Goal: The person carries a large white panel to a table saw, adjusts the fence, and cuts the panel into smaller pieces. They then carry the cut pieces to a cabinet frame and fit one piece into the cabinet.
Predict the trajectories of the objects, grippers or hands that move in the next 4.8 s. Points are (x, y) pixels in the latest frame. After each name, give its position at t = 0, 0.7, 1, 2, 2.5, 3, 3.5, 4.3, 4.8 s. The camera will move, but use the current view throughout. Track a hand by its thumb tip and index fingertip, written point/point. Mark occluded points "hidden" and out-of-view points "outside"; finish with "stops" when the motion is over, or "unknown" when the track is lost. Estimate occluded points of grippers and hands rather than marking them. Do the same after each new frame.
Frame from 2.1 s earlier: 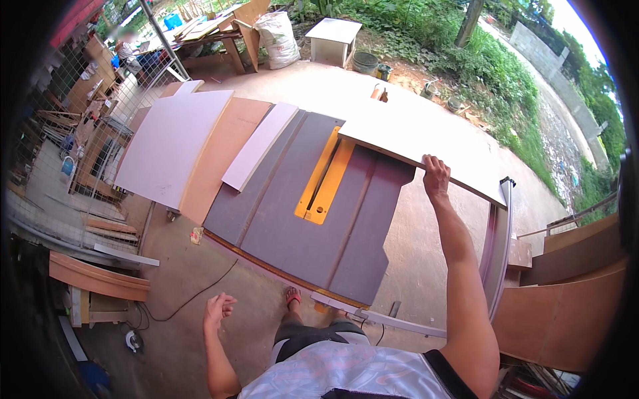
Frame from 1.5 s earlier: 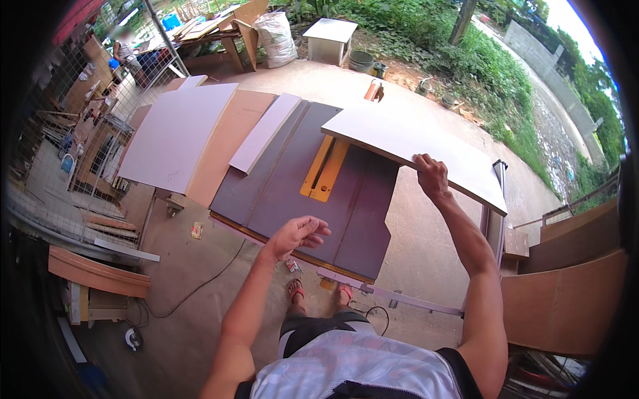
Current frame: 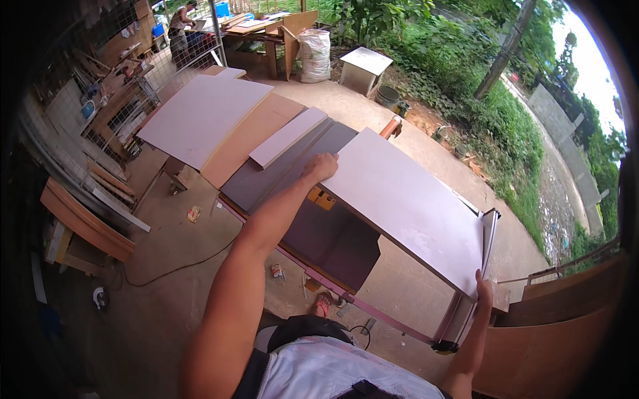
white laminated panel: (409, 211) (192, 236) (140, 292) outside outside outside hidden hidden hidden
left hand: (336, 155)/(326, 163) (118, 290)/(131, 299) (119, 350)/(133, 358) outside outside unknown
right hand: (476, 270)/(478, 282) (312, 218)/(331, 225) (180, 218)/(208, 213) (127, 392)/(128, 389) outside unknown

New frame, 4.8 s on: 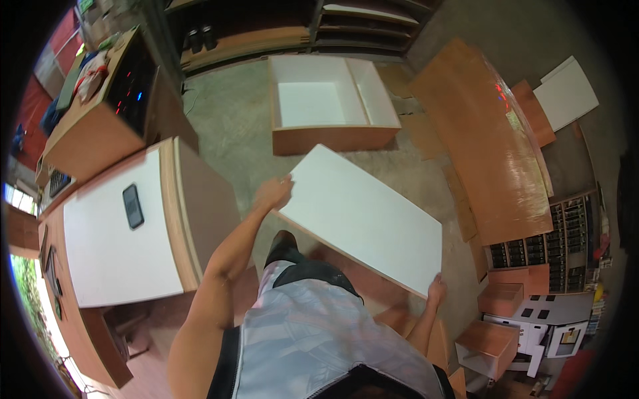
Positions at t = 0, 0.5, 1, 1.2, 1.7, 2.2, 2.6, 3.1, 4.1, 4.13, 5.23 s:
white laminated panel: (361, 217) (324, 139) (318, 115) (317, 116) (318, 114) (317, 114) (316, 115) (319, 114) (315, 115) stops
left hand: (291, 180)/(284, 186) (262, 128)/(250, 140) (269, 113)/(261, 125) (270, 116)/(264, 127) (272, 118)/(269, 129) (266, 125)/(254, 126) (271, 149)/(261, 138) (271, 140)/(264, 134) (268, 140)/(262, 137) stops
right hand: (438, 274)/(437, 283) (396, 153)/(398, 164) (375, 121)/(376, 128) (372, 121)/(374, 127) (370, 118)/(373, 122) (374, 125)/(377, 123) (371, 138)/(373, 129) (368, 134)/(372, 127) (371, 135)/(373, 131) (371, 135)/(373, 131) (377, 137)/(376, 135)

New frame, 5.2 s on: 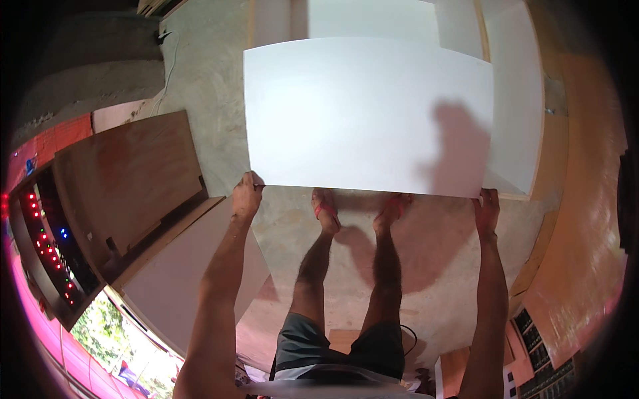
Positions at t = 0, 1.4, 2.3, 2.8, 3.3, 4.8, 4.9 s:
left hand: (259, 185)/(253, 178) (255, 64)/(243, 73) (254, 60)/(236, 80) (251, 63)/(234, 84) (244, 57)/(228, 77) (254, 183)/(233, 150) (256, 183)/(235, 151)
right hand: (477, 197)/(479, 189) (482, 75)/(484, 81) (490, 84)/(488, 90) (488, 85)/(489, 92) (481, 75)/(484, 79) (471, 192)/(470, 183) (478, 173)/(477, 167)

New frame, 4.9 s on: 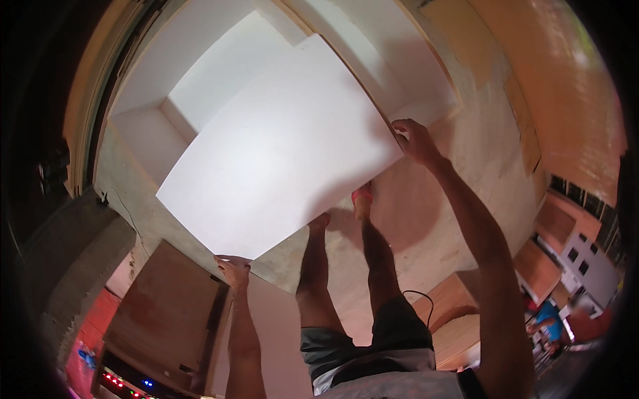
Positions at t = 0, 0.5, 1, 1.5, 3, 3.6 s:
white laminated panel: (278, 150) (273, 165) (250, 173) (251, 176) (259, 174) (259, 174)
left hand: (245, 264)/(214, 255) (246, 259)/(243, 265) (230, 243)/(224, 243) (230, 245)/(222, 239) (273, 271)/(279, 268) (353, 337)/(356, 335)
right hand: (396, 132)/(392, 126) (387, 112)/(399, 109) (408, 98)/(416, 107) (413, 86)/(422, 93) (348, 190)/(348, 190) outside

